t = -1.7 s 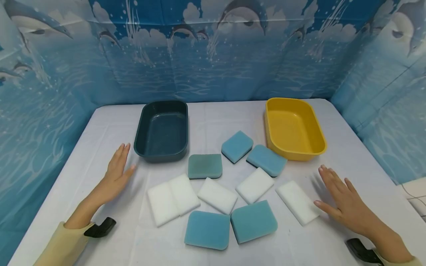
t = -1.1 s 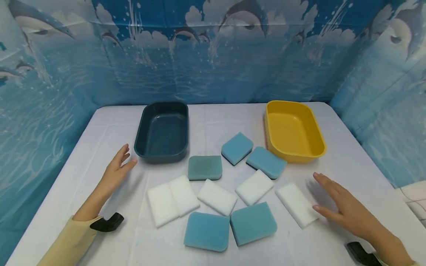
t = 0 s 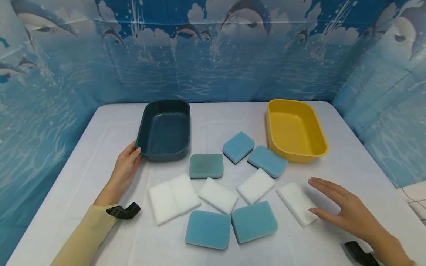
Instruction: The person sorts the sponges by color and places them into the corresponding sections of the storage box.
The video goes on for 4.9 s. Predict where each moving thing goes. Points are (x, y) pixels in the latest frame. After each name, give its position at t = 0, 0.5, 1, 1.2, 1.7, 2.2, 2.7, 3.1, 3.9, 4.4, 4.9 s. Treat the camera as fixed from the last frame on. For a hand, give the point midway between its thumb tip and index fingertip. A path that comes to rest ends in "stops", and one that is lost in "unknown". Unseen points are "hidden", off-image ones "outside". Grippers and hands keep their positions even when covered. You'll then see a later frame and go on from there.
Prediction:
teal-blue scouring sponge: (254, 221) (254, 221) (254, 221) (253, 223) (254, 222) (255, 217) (250, 208) (243, 193) (236, 174) (224, 163) (215, 150)
white sponge: (256, 185) (256, 185) (256, 185) (256, 185) (256, 185) (256, 185) (253, 181) (245, 173) (240, 179) (235, 183) (235, 183)
right hand: (316, 199) (287, 212) (265, 222) (265, 222) (267, 221) (269, 217) (264, 206) (256, 193) (252, 175) (238, 162) (227, 150)

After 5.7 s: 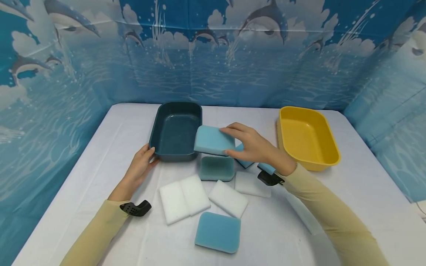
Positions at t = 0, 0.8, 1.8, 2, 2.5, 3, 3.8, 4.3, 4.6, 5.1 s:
teal-blue scouring sponge: (214, 140) (200, 128) (185, 117) (184, 116) (181, 115) (184, 125) stops
right hand: (228, 141) (214, 128) (199, 117) (197, 116) (194, 116) (192, 114) (199, 114) (200, 114) (203, 114) (208, 116)

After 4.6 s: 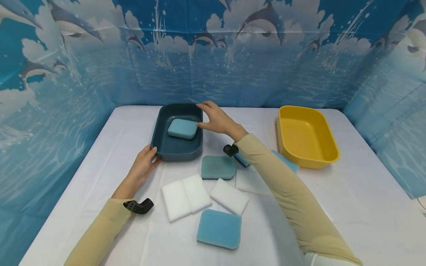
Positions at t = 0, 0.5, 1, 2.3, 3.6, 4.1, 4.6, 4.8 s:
right hand: (203, 115) (208, 116) (216, 123) (251, 147) (271, 158) stops

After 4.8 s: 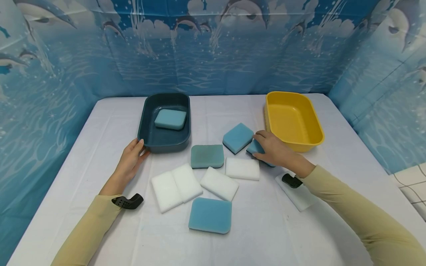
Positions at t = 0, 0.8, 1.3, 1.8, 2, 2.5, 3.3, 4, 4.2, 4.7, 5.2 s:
blue scouring sponge: (262, 151) (258, 146) (254, 139) (244, 134) (242, 132) (232, 129) (220, 127) (207, 124) (203, 123) (188, 119) (174, 120)
right hand: (260, 145) (257, 142) (254, 135) (245, 130) (243, 128) (233, 126) (220, 123) (207, 119) (203, 118) (189, 116) (175, 117)

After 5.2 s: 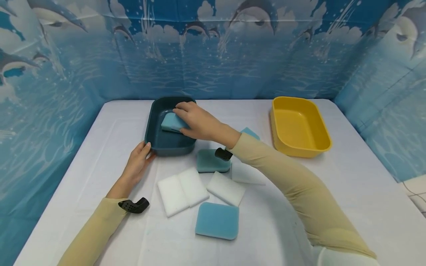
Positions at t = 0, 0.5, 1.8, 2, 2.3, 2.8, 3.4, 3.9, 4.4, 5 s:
blue scouring sponge: (182, 123) (172, 128) (174, 139) stops
blue scouring sponge: (248, 137) (248, 137) (248, 137) (248, 137) (248, 137) (248, 137) (248, 137) (248, 137) (248, 137) (249, 146)
right hand: (183, 120) (172, 127) (179, 136) (183, 137) (192, 137) (207, 136) (223, 137) (236, 139) (244, 141) (245, 143)

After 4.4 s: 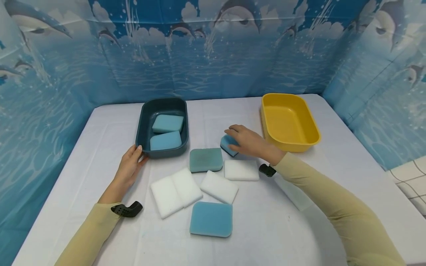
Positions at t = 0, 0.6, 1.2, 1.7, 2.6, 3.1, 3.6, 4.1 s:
blue scouring sponge: (234, 143) (234, 142) (235, 141) (234, 140) (234, 137) (230, 134) (228, 132) (224, 129)
right hand: (234, 139) (235, 141) (234, 142) (235, 141) (235, 137) (232, 134) (230, 132) (227, 130)

